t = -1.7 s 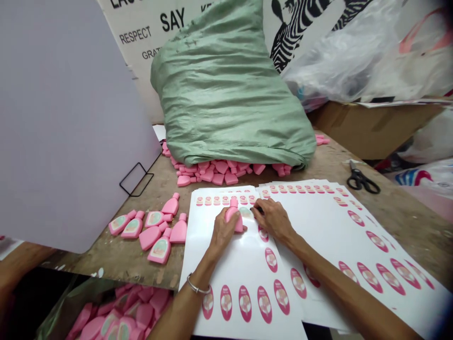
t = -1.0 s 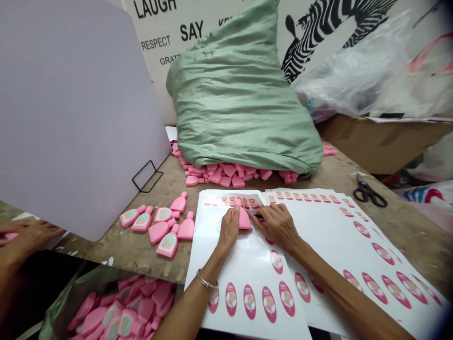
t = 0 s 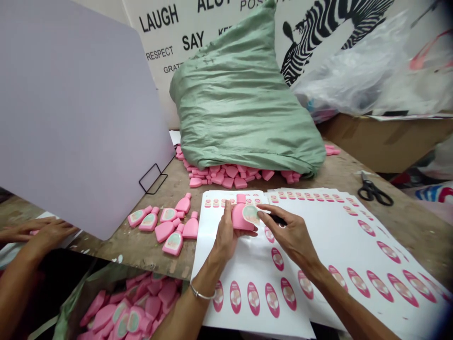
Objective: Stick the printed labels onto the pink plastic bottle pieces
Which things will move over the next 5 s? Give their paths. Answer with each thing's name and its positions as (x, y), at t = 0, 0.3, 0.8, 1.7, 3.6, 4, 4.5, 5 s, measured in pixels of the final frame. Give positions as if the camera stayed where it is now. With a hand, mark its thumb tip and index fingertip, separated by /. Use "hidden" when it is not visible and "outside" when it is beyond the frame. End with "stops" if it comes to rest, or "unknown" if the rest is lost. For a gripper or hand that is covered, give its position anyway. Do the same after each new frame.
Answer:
pink plastic bottle: (241, 214) (241, 218) (241, 217) (207, 230) (161, 232) stops
pink plastic bottle: hidden hidden hidden hidden (235, 242) (249, 263) (248, 260) (245, 261)
black tweezers: (276, 218) (265, 220) (261, 219) (264, 191) (376, 227) (277, 255) (273, 258) (287, 256)
white sheet of printed labels: (248, 262) (248, 262) (248, 262) (248, 262) (331, 247) (308, 239) stops
round green label: (251, 214) (243, 220) (241, 220) (207, 231) (161, 230) stops
left hand: (228, 199)/(248, 207) (224, 203)/(247, 209) (223, 202)/(248, 212) (215, 230)/(214, 224) (239, 235)/(240, 238) (252, 253)/(255, 256) (253, 253)/(254, 256) (232, 244)/(249, 252)
right hand: (260, 214)/(258, 208) (254, 218)/(253, 214) (252, 219)/(251, 212) (249, 194)/(256, 189) (355, 226)/(371, 224) (273, 254)/(273, 255) (269, 258)/(273, 258) (270, 251)/(271, 249)

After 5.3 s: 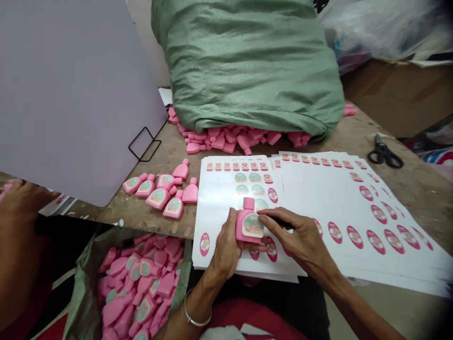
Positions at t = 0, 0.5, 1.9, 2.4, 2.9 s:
black tweezers: (280, 222) (275, 220) (263, 211) (259, 210) (255, 209)
open green sack of pink bottles: (134, 283) (134, 283) (134, 283) (151, 296) (155, 293)
left hand: (234, 207)/(253, 213) (235, 206)/(253, 211) (169, 197)/(154, 183) (88, 306)/(96, 298) (169, 305)/(169, 297)

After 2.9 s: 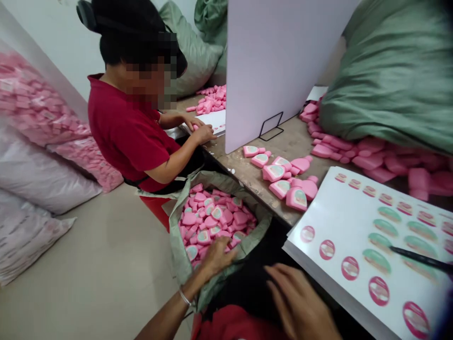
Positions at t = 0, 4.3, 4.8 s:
open green sack of pink bottles: (216, 231) (206, 207) (206, 207)
left hand: (234, 248)/(233, 243) (239, 218)/(241, 208) (314, 158)/(317, 158)

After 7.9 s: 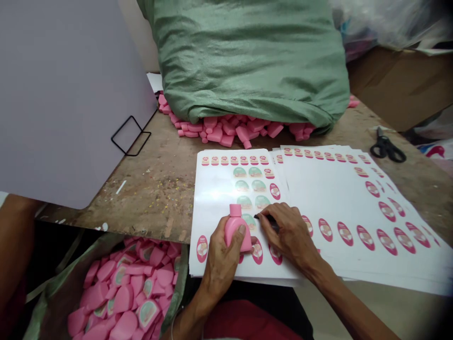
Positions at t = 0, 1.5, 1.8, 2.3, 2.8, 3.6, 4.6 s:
pink plastic bottle: (237, 230) (232, 231) (230, 230) (240, 231) (177, 188) (174, 184) (174, 184)
pink plastic bottle: hidden hidden hidden hidden (246, 136) (230, 219) (255, 206)
black tweezers: (268, 218) (262, 229) (258, 228) (269, 212) (257, 141) (282, 194) (279, 196)
round green label: (248, 222) (235, 232) (233, 232) (243, 233) (181, 190) (173, 184) (173, 184)
left hand: (246, 224)/(244, 220) (212, 214)/(240, 217) (211, 214)/(239, 217) (253, 237)/(252, 225) (177, 183)/(180, 189) (250, 219)/(240, 218) (266, 199)/(262, 202)
right hand: (262, 216)/(264, 222) (246, 228)/(242, 224) (245, 228)/(241, 224) (244, 228)/(249, 197) (250, 144)/(257, 143) (281, 188)/(276, 191) (276, 194)/(277, 198)

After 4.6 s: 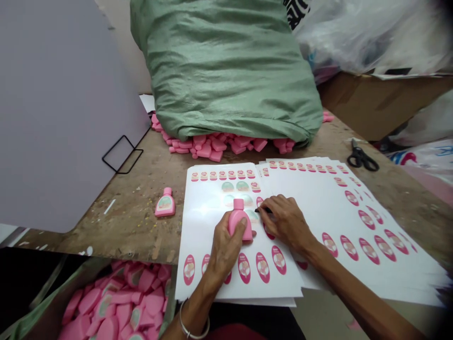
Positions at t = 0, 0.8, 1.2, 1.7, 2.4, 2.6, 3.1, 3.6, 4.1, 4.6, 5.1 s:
pink plastic bottle: (240, 222) (233, 226) (230, 227) (229, 226) (219, 242) (159, 227) (132, 222) stops
pink plastic bottle: hidden hidden hidden hidden hidden hidden (216, 163) (208, 222) (220, 226) (215, 224) (218, 227)
black tweezers: (264, 210) (283, 213) (265, 226) (261, 224) (251, 203) (239, 161) (232, 165) (251, 209) (250, 215) (264, 210) (245, 226)
round green label: hidden (256, 210) (236, 227) (232, 228) (221, 245) (161, 229) (129, 223) stops
round green label: (232, 218) (232, 218) (232, 218) (232, 218) (232, 218) (232, 218) (232, 218) (232, 218) (232, 218) (240, 206) (221, 229)
left hand: (248, 215)/(247, 217) (226, 210)/(240, 212) (218, 210)/(239, 212) (218, 212)/(240, 212) (230, 243)/(233, 232) (172, 223)/(175, 222) (183, 201)/(185, 194) (210, 216)/(215, 218) (225, 219)/(225, 214) (212, 216)/(222, 215) (203, 214)/(224, 213)
right hand: (262, 208)/(263, 212) (265, 209)/(266, 209) (245, 223)/(243, 220) (243, 222)/(243, 221) (235, 203)/(239, 190) (229, 167)/(235, 161) (217, 174)/(228, 167) (250, 207)/(250, 210) (244, 214)/(246, 218) (245, 210)/(249, 212) (229, 225)/(227, 222)

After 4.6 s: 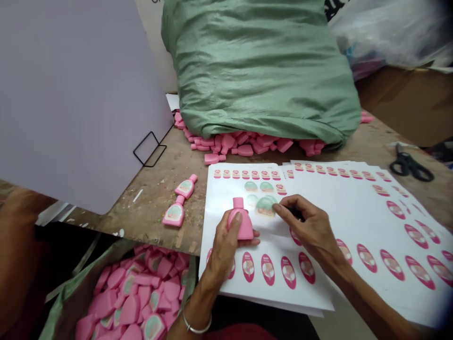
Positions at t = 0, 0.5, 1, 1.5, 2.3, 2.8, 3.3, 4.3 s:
pink plastic bottle: (241, 221) (244, 223) (245, 224) (190, 214) (185, 201) stops
pink plastic bottle: hidden hidden hidden (261, 142) (237, 207) (242, 204) (240, 202) (243, 204)
black tweezers: (294, 212) (274, 226) (275, 209) (251, 147) (277, 197) (271, 198) (275, 198) (268, 205)
round green label: (266, 205) (247, 226) (247, 226) (193, 215) (184, 201) stops
round green label: hidden hidden hidden (270, 200) hidden hidden (255, 199) (246, 205)
left hand: (238, 213)/(246, 213) (230, 209)/(249, 211) (257, 231)/(255, 220) (191, 209)/(190, 207) (249, 204)/(243, 203) (255, 200)/(248, 197) (251, 196)/(244, 195) (248, 201)/(251, 196)
right hand: (272, 209)/(276, 212) (257, 222)/(253, 219) (249, 222)/(255, 199) (246, 152)/(248, 143) (273, 194)/(271, 198) (265, 197)/(267, 200) (265, 197)/(270, 198) (256, 204)/(254, 199)

